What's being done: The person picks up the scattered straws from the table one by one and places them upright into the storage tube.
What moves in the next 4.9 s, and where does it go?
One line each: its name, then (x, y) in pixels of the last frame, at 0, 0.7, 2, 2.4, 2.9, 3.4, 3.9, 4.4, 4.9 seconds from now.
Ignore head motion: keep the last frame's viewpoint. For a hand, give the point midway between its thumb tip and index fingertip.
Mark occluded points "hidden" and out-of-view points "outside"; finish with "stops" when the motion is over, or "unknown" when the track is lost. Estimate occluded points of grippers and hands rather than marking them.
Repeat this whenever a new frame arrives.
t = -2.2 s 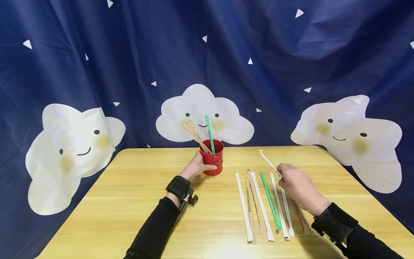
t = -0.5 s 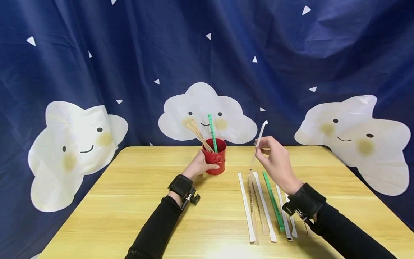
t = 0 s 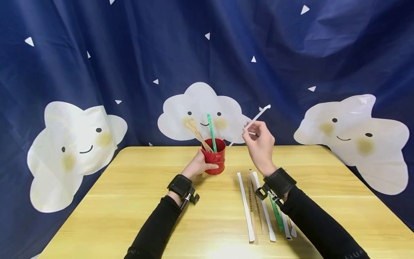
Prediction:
thin white wrapped straw: (249, 125) (230, 125) (216, 136) (214, 141) (200, 143) stops
brown paper-wrapped straw: (292, 192) (292, 192) (292, 192) (292, 192) (292, 192) (292, 192) (292, 192) (301, 204) (308, 203)
right hand: (248, 127) (229, 126) (216, 138) (216, 141) (223, 144) (251, 162) (282, 180) (298, 192) (301, 195)

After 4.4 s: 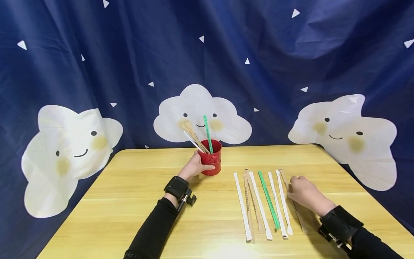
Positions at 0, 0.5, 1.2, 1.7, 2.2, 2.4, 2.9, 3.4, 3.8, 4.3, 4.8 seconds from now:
brown paper-wrapped straw: (293, 200) (300, 199) (295, 188) (287, 181) (280, 174) (273, 165) (263, 154) (252, 134) (238, 126) (229, 123) (223, 127)
right hand: (293, 191) (296, 194) (294, 187) (284, 178) (277, 169) (273, 165) (265, 154) (252, 137) (238, 126) (230, 124) (224, 129)

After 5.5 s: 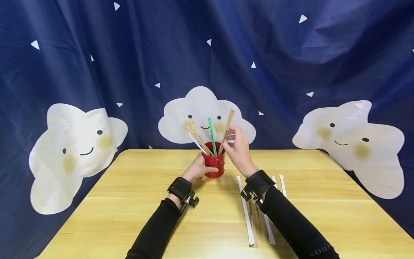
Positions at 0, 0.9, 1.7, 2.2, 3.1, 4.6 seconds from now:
brown paper-wrapped straw: (226, 135) (224, 143) (201, 141) (201, 141) hidden hidden
white paper-wrapped straw: (284, 189) (284, 189) (284, 189) (284, 189) (296, 206) (289, 187)
right hand: (226, 135) (224, 138) (253, 160) (285, 186) (295, 199) (287, 184)

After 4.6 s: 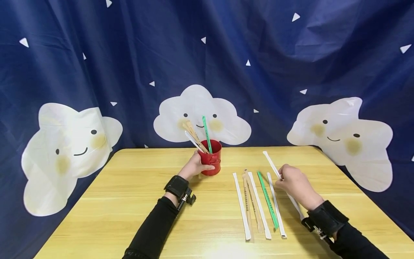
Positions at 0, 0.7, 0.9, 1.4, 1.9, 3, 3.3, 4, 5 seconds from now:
white paper-wrapped straw: (283, 183) (270, 175) (266, 169) (246, 155) (240, 143) (214, 137) (213, 138) (196, 148) (196, 148)
right hand: (281, 181) (272, 174) (268, 171) (249, 157) (241, 145) (214, 135) (213, 137) (219, 142) (270, 184)

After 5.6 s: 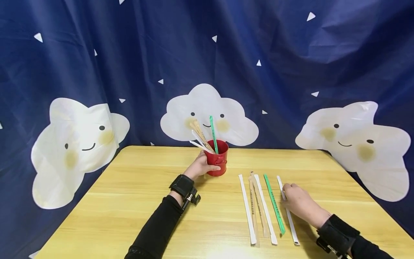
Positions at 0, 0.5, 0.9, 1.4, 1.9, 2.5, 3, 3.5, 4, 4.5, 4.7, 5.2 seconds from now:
white wrapped straw with print: (287, 209) (296, 209) (295, 208) (294, 206) (291, 199) (283, 186) (276, 175) (269, 163) (260, 152) (245, 139) (239, 138) (230, 143)
right hand: (286, 199) (292, 202) (291, 202) (288, 198) (284, 190) (281, 178) (277, 171) (271, 163) (261, 155) (245, 143) (240, 140) (233, 142)

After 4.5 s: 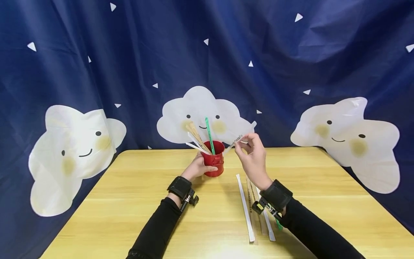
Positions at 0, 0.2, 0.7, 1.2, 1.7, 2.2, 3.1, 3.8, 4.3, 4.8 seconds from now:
white wrapped straw with print: (239, 138) (234, 137) (226, 144) (212, 143) (207, 146) stops
green wrapped straw: (279, 224) (279, 224) (279, 224) (279, 224) (279, 224) (279, 224) (273, 203) (277, 203) (274, 199) (265, 186)
right hand: (239, 142) (234, 140) (228, 142) (219, 143) (232, 150) (253, 177) (273, 200) (275, 201) (272, 199) (264, 186)

